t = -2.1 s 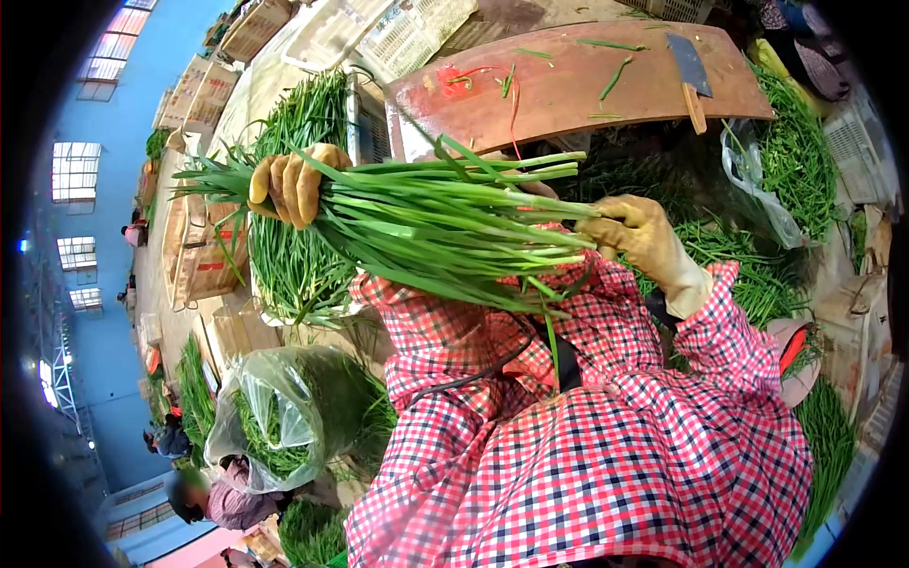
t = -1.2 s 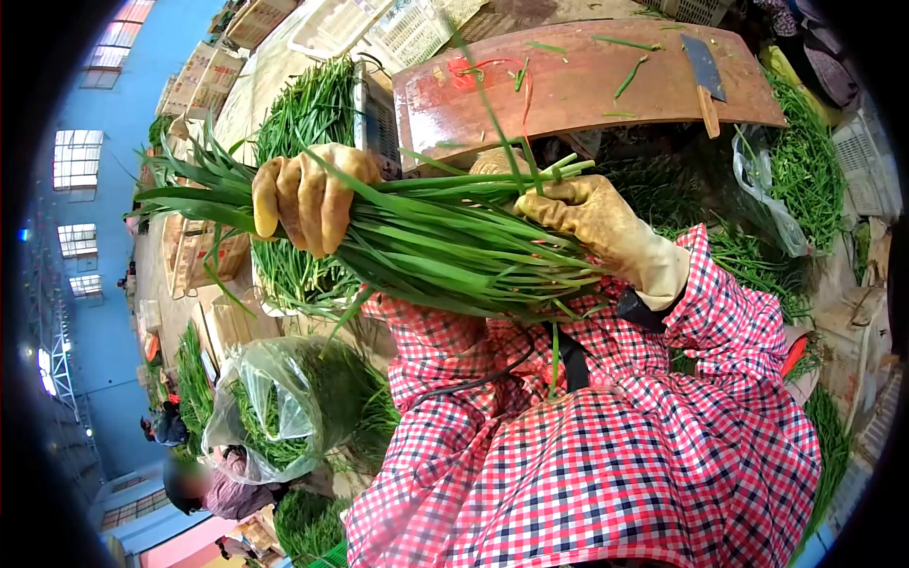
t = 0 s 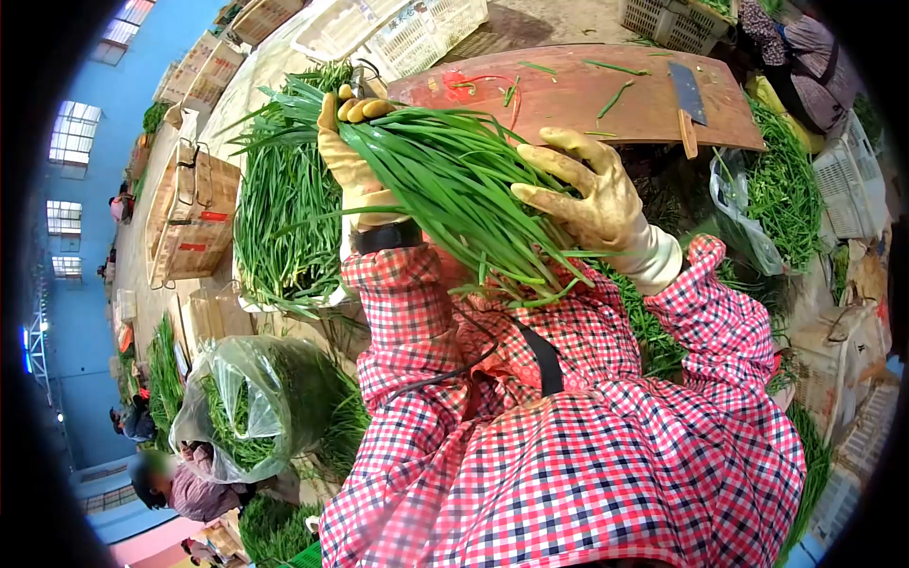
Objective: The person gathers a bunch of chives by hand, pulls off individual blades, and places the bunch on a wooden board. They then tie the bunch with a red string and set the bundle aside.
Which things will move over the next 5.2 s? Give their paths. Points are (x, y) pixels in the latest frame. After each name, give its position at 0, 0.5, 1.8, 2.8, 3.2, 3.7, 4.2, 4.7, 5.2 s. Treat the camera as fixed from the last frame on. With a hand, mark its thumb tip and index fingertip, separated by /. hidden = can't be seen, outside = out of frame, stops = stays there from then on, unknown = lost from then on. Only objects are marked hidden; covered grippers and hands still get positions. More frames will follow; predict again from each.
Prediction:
bunch of green chives: (426, 170) (415, 177) (442, 145) (448, 141) (440, 136) (454, 140) (455, 142) (458, 140) (442, 129)
left hand: (327, 98)/(341, 95) (312, 115)/(328, 113) (333, 119)/(344, 120) (372, 125)/(366, 115) (364, 126)/(364, 127) (380, 126)/(374, 118) (377, 123)/(379, 117) (385, 124)/(385, 120) (389, 138)/(377, 126)
right hand: (550, 211)/(523, 188) (600, 258)/(595, 243) (553, 131)/(550, 124) (567, 197)/(576, 192) (573, 220)/(547, 183) (591, 251)/(588, 244) (540, 188)/(559, 164) (621, 163)/(626, 159) (555, 224)/(559, 219)

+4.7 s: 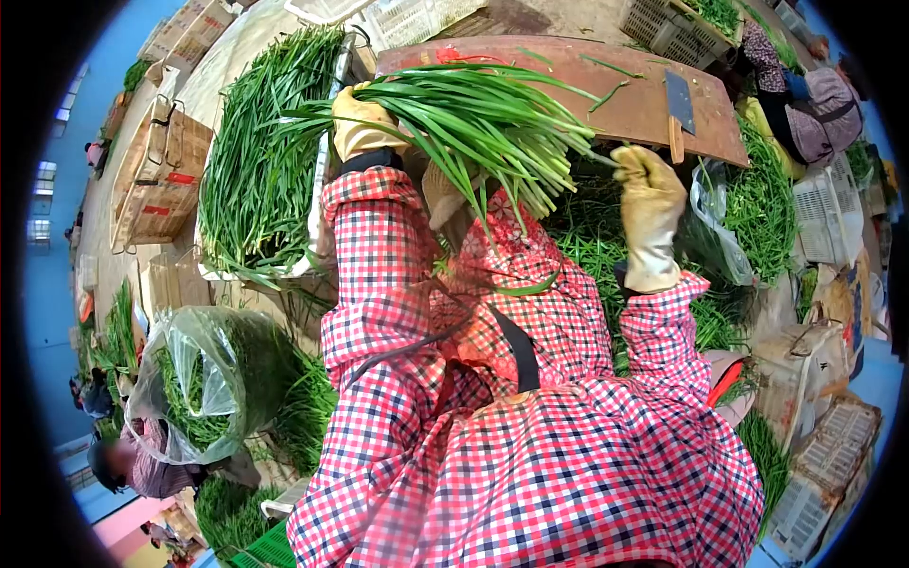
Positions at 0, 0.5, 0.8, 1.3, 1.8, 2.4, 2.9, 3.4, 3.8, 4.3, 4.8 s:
bunch of green chives: (447, 114) (432, 101) (433, 109) (444, 124) (437, 134) (423, 162) (419, 168) (426, 160) stops
left hand: (375, 88)/(375, 85) (376, 104)/(365, 91) (380, 111)/(371, 93) (372, 118)/(376, 107) (369, 125)/(381, 119) (367, 146)/(366, 137) (356, 140)/(360, 133) (364, 147)/(368, 137) (359, 138)/(366, 133) (369, 142)/(373, 134) (372, 140)/(381, 139)
right hand: (618, 155)/(623, 152) (546, 208)/(549, 203) (525, 187)/(525, 172) (528, 187)/(530, 173) (585, 217)/(593, 213) (489, 201)/(487, 162) (494, 192)/(499, 176) (605, 182)/(617, 171) (520, 189)/(536, 152) (589, 168)/(588, 153) (599, 208)/(594, 204)

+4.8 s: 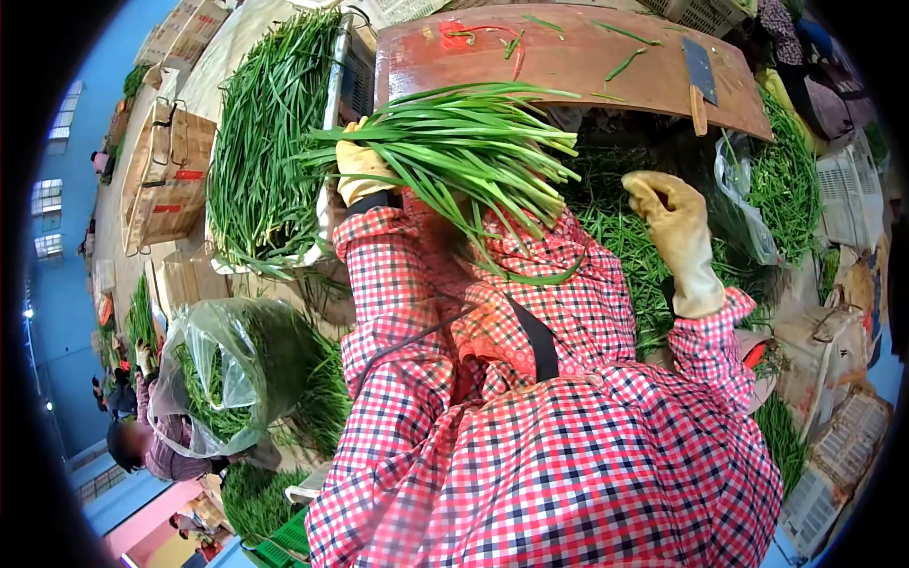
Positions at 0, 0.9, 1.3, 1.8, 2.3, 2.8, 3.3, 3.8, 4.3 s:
bunch of green chives: (433, 139) (437, 152) (414, 126) (428, 119) (388, 179) (364, 215) (351, 248) (362, 355) (397, 368)
left hand: (376, 121)/(385, 119) (346, 95)/(357, 89) (313, 54)/(326, 50) (284, 36)/(301, 34) (198, 133)/(218, 137) (170, 215)/(188, 233) (160, 256)/(179, 285) (172, 406)/(197, 421) (165, 408)/(201, 433)
right hand: (623, 187)/(618, 182) (504, 198)/(488, 177) (511, 172)/(519, 122) (613, 208)/(609, 185) (566, 227)/(559, 174) (543, 216)/(534, 156) (607, 160)/(599, 158) (583, 277)/(561, 264) (543, 254)/(517, 223)

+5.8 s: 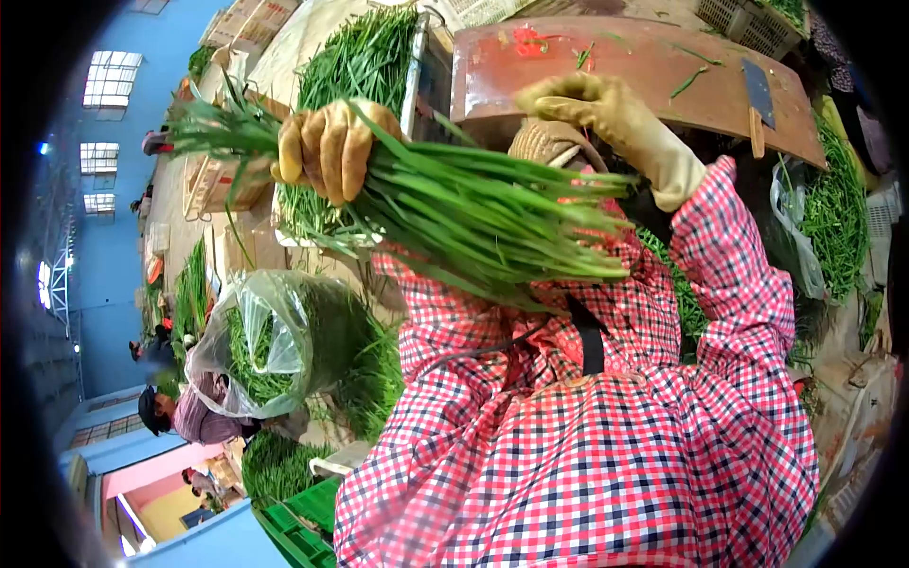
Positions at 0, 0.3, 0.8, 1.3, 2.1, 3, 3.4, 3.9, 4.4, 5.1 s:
bunch of green chives: (433, 199) (400, 166) (404, 124) (447, 98) (767, 102) (780, 107) outside (510, 4) outside outside
left hand: (273, 171)/(288, 177) (270, 139)/(281, 134) (279, 88)/(289, 83) (318, 59)/(324, 33) outside (607, 122)/(600, 101) (606, 134)/(622, 69) outside/(574, 6) (601, 22)/(600, 23) (628, 61)/(630, 49)
right hand: (546, 91)/(530, 105) (514, 224)/(489, 185) (477, 207)/(469, 173) (537, 186)/(519, 163) (842, 157)/(834, 124) unknown

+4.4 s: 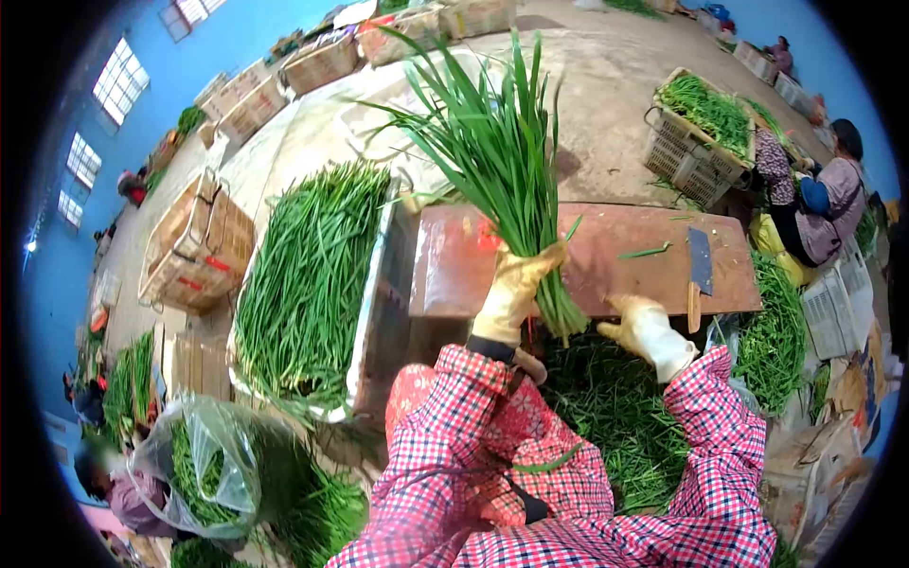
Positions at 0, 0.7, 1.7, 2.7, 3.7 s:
bunch of green chives: (508, 177) (620, 167) (580, 159) (601, 159) (486, 229)
left hand: (560, 251)/(557, 246) (573, 257)/(577, 245) (611, 266)/(603, 252) (586, 274)/(583, 267) (530, 234)/(539, 234)
right hand: (600, 333)/(609, 293) (591, 221)/(590, 199) (626, 191)/(644, 124) (645, 231)/(648, 223) (621, 332)/(655, 288)

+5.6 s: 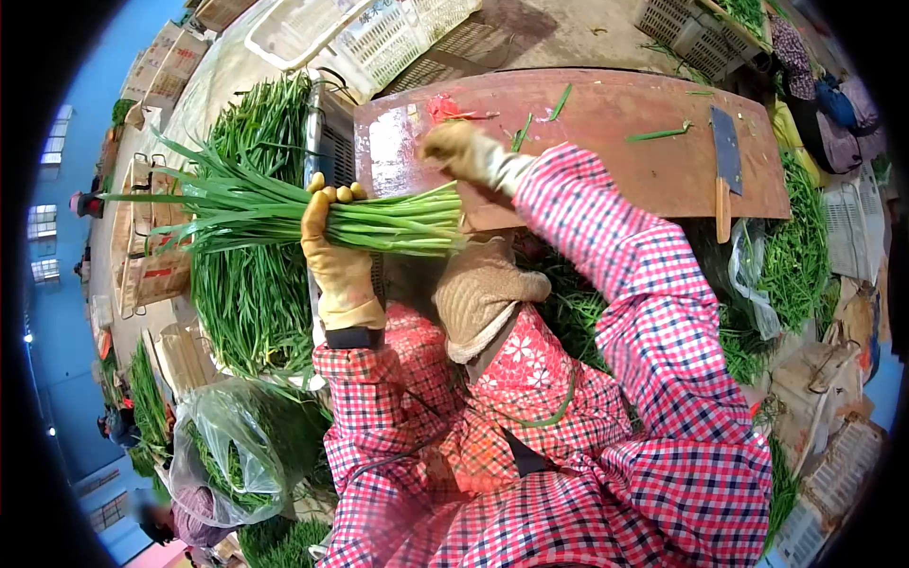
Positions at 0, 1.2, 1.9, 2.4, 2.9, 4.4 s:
bunch of green chives: (291, 213) (295, 217) (318, 201) (362, 186) (381, 156) (428, 144)
left hand: (311, 205)/(314, 179) (319, 205)/(323, 183) (335, 182)/(340, 175) (396, 175)/(397, 145) (470, 151)/(467, 128) (492, 157)/(492, 134)
right hand: (432, 156)/(425, 152) (529, 138)/(516, 118) (522, 229)/(500, 212) (568, 197)/(551, 153) (544, 191)/(531, 145) (547, 202)/(567, 195)

